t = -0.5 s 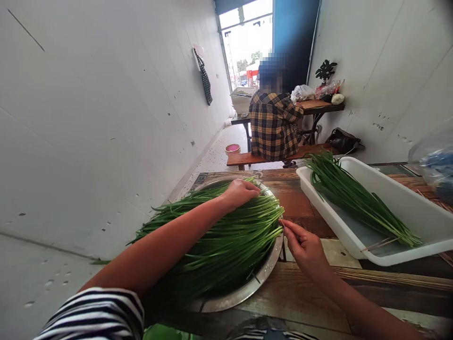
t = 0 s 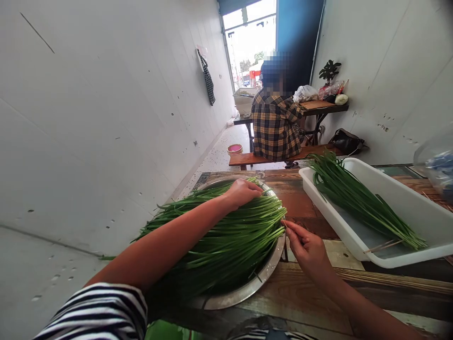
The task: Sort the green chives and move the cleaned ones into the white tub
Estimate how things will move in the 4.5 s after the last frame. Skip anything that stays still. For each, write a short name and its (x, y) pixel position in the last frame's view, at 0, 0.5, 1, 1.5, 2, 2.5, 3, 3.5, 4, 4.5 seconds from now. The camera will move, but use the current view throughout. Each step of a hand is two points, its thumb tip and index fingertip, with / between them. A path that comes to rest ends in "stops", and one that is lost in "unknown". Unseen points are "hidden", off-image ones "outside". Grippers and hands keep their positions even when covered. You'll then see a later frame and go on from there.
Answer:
left hand: (261, 194)/(263, 193) (262, 196)/(265, 195) (269, 196)/(266, 197) (272, 199)/(271, 203) (245, 183)/(243, 183) (257, 193)/(253, 193) (263, 190)/(262, 190) (265, 193)/(264, 191) stops

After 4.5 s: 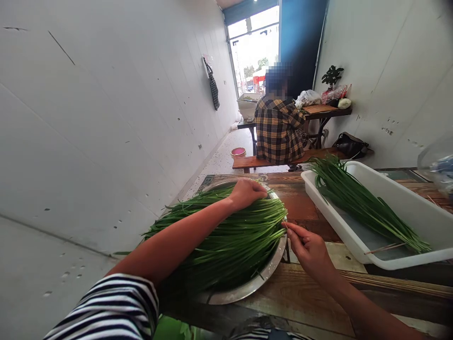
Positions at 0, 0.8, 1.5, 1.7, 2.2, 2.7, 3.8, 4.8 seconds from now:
left hand: (267, 195)/(267, 194) (268, 197)/(269, 197) (260, 199)/(258, 198) (250, 200)/(251, 200) (251, 198)/(252, 198) (263, 196)/(263, 195) (269, 198)/(267, 198) (255, 197)/(255, 196)

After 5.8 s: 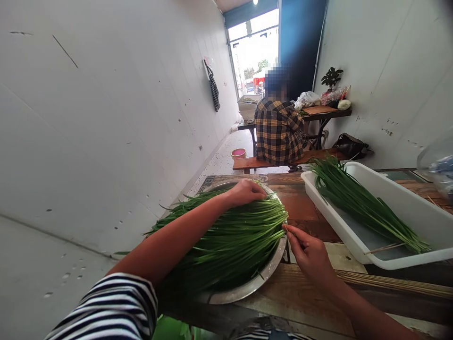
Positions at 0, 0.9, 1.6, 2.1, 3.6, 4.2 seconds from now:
left hand: (265, 197)/(267, 198) (265, 197)/(267, 197) (260, 195)/(268, 198) (253, 195)/(253, 195) (268, 201)/(269, 201) (250, 187)/(249, 187)

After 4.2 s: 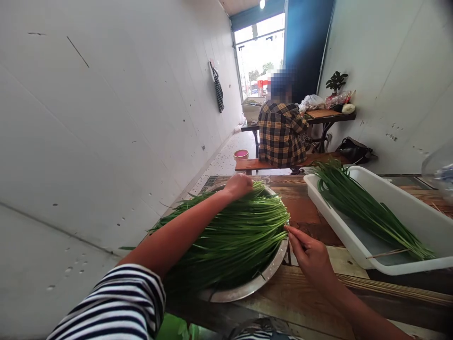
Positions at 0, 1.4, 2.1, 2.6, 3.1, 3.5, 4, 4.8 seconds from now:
bunch of green chives: hidden hidden hidden hidden hidden hidden (252, 229) (240, 212)
left hand: (253, 188)/(252, 188) (265, 198)/(270, 197) (267, 196)/(271, 197) (268, 196)/(271, 197) (268, 199)/(273, 201) (269, 198)/(269, 197) (272, 203)/(268, 207) (248, 191)/(243, 175)
right hand: (290, 236)/(282, 228) (290, 236)/(282, 228) (290, 235)/(282, 228) (290, 236)/(282, 227) (290, 234)/(282, 227) (291, 230)/(281, 223) (287, 224)/(278, 219) (262, 189)/(275, 203)

